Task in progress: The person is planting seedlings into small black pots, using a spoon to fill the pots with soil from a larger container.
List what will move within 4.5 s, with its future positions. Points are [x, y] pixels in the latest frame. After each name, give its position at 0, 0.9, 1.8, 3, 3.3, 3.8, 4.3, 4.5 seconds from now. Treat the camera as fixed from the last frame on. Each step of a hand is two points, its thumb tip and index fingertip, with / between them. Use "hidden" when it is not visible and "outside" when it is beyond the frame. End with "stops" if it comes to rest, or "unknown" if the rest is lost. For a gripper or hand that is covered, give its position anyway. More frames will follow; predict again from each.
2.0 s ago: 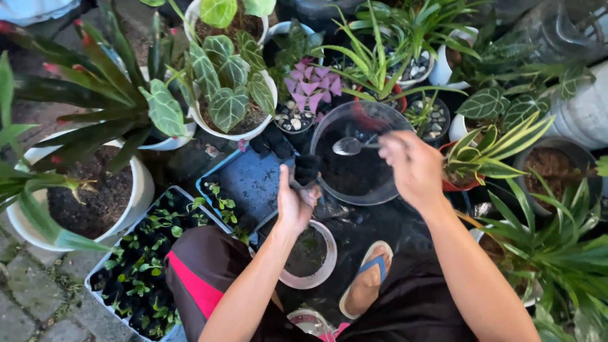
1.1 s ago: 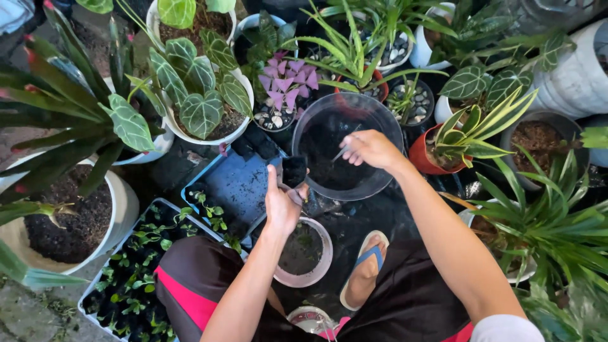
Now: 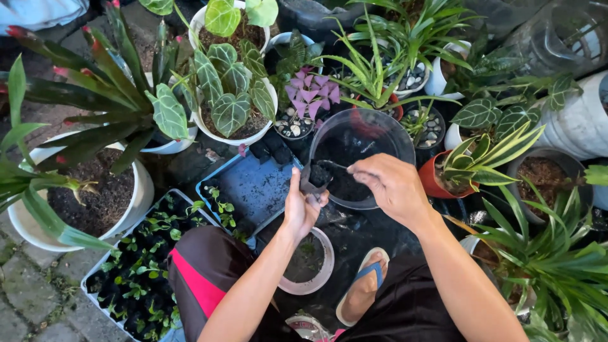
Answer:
metal spoon: [338, 166] [341, 179] hidden [339, 169] [339, 177] [376, 156] hidden hidden
left hand: [294, 169]/[317, 171] [293, 168]/[319, 173] [288, 165]/[311, 169] [290, 167]/[318, 174] [290, 168]/[319, 175] [286, 163]/[312, 170] [285, 163]/[303, 169] [290, 164]/[305, 171]
right hand: [357, 169]/[351, 170] [358, 185]/[351, 184] [336, 167]/[337, 169] [360, 176]/[352, 173] [359, 184]/[353, 182] [420, 152]/[401, 152] [349, 178]/[351, 181] [341, 192]/[346, 185]

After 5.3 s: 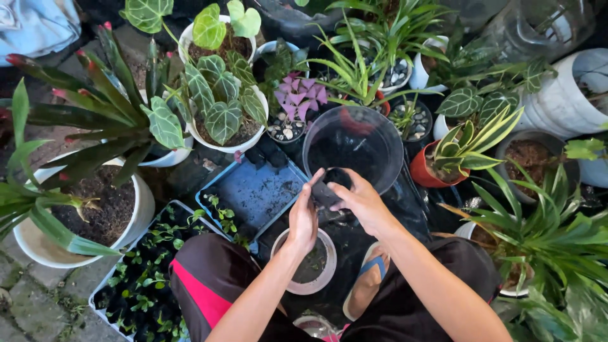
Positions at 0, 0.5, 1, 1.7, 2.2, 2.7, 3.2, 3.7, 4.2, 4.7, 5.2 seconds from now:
small black seedling pot: [330, 187] [328, 198] [324, 203] [323, 201] [323, 204] [329, 206] [331, 209] [329, 212] [326, 207] [332, 214] [326, 215]
left hand: [305, 186]/[316, 171] [303, 184]/[320, 178] [305, 186]/[320, 193] [301, 183]/[310, 196] [304, 191]/[314, 188] [306, 191]/[318, 194] [312, 193]/[328, 199] [313, 198]/[325, 197] [309, 198]/[320, 190] [314, 200]/[328, 204] [316, 200]/[327, 208]
right hand: [327, 185]/[329, 171] [324, 200]/[325, 184] [318, 203]/[320, 189] [316, 196]/[321, 188] [318, 200]/[323, 186] [324, 200]/[325, 190] [327, 208]/[327, 191] [328, 205]/[328, 196] [325, 208]/[329, 194] [338, 208]/[337, 198] [329, 220]/[330, 198]

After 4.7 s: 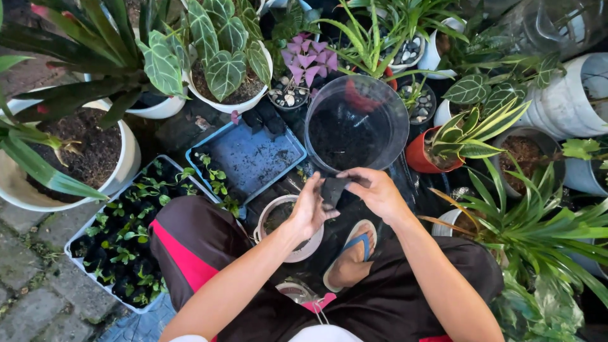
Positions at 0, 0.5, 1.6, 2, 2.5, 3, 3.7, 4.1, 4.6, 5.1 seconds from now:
right hand: [343, 185]/[342, 175] [330, 196]/[335, 174] [328, 200]/[330, 185] [326, 196]/[328, 188] [329, 192]/[333, 179] [333, 191]/[336, 183] [333, 192]/[336, 182] [337, 191]/[338, 183] [333, 195]/[333, 186] [332, 202]/[337, 184]

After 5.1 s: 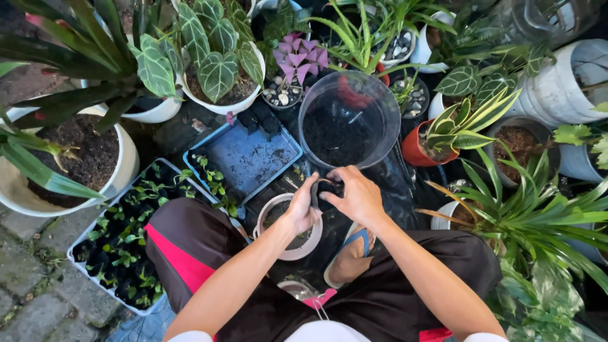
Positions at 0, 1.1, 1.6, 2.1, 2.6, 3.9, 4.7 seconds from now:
small black seedling pot: [326, 194] [324, 196] [331, 194] [335, 182] [321, 189] [328, 194] [327, 193]
left hand: [315, 174]/[327, 183] [315, 175]/[327, 183] [321, 175]/[329, 187] [317, 173]/[327, 167] [305, 167]/[322, 174] [313, 174]/[324, 181] [319, 178]/[326, 181]
right hand: [327, 197]/[331, 179] [330, 200]/[335, 181] [329, 200]/[335, 178] [346, 176]/[347, 173] [329, 193]/[339, 183] [329, 195]/[338, 172] [332, 188]/[336, 176]

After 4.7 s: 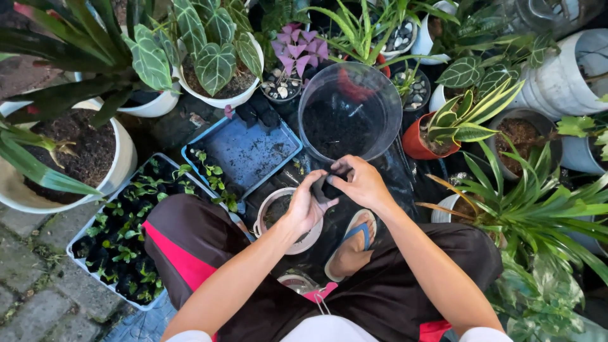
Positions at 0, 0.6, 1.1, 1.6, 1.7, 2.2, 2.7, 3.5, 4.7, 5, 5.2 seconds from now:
metal spoon: hidden hidden hidden hidden hidden [325, 138] [365, 116] [339, 108] [341, 135] [364, 119] [367, 115]
small black seedling pot: [326, 187] [309, 167] [284, 156] [292, 139] [294, 143] [297, 140] [303, 141] [303, 138] [299, 139] [306, 139] [311, 140]
left hand: [318, 171]/[325, 174] [295, 152]/[307, 154] [270, 132]/[285, 133] [276, 118]/[293, 119] [280, 120]/[295, 123] [283, 122]/[296, 123] [288, 123]/[299, 123] [288, 116]/[298, 121] [281, 118]/[298, 121] [289, 120]/[303, 121] [295, 121]/[308, 121]
right hand: [331, 181]/[335, 169] [352, 161]/[362, 148] [344, 135]/[352, 133] [326, 142]/[326, 146] [325, 127]/[329, 133] [328, 127]/[326, 136] [387, 95]/[375, 106] [365, 119]/[353, 117] [353, 119]/[344, 129] [399, 101]/[383, 108] [410, 95]/[392, 103]

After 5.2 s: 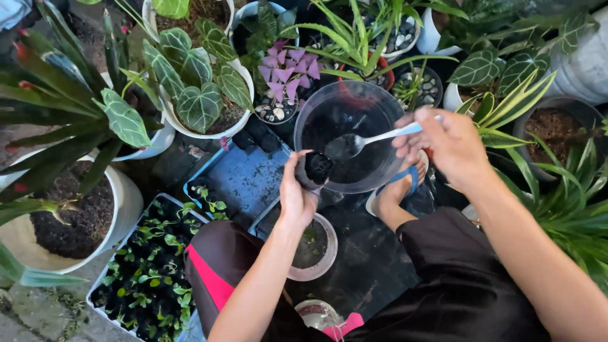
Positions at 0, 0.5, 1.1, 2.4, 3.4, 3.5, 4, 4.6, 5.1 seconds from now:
metal spoon: [374, 139] [331, 166] hidden hidden hidden hidden hidden hidden hidden
small black seedling pot: [314, 170] [310, 170] [297, 178] [334, 194] [336, 181] [340, 172] [338, 176] [338, 180] [342, 176]
left hand: [293, 152]/[308, 149] [289, 153]/[302, 150] [273, 156]/[293, 153] [312, 168]/[320, 178] [317, 172]/[321, 158] [321, 173]/[325, 158] [338, 194]/[328, 160] [346, 197]/[333, 164] [345, 204]/[335, 158]
right hand: [424, 111]/[402, 120] [357, 184]/[346, 172] [337, 145]/[344, 147] [324, 212]/[326, 178] [330, 172]/[330, 156] [334, 171]/[336, 154] [332, 169]/[335, 153] [333, 169]/[335, 161] [336, 174]/[338, 162]

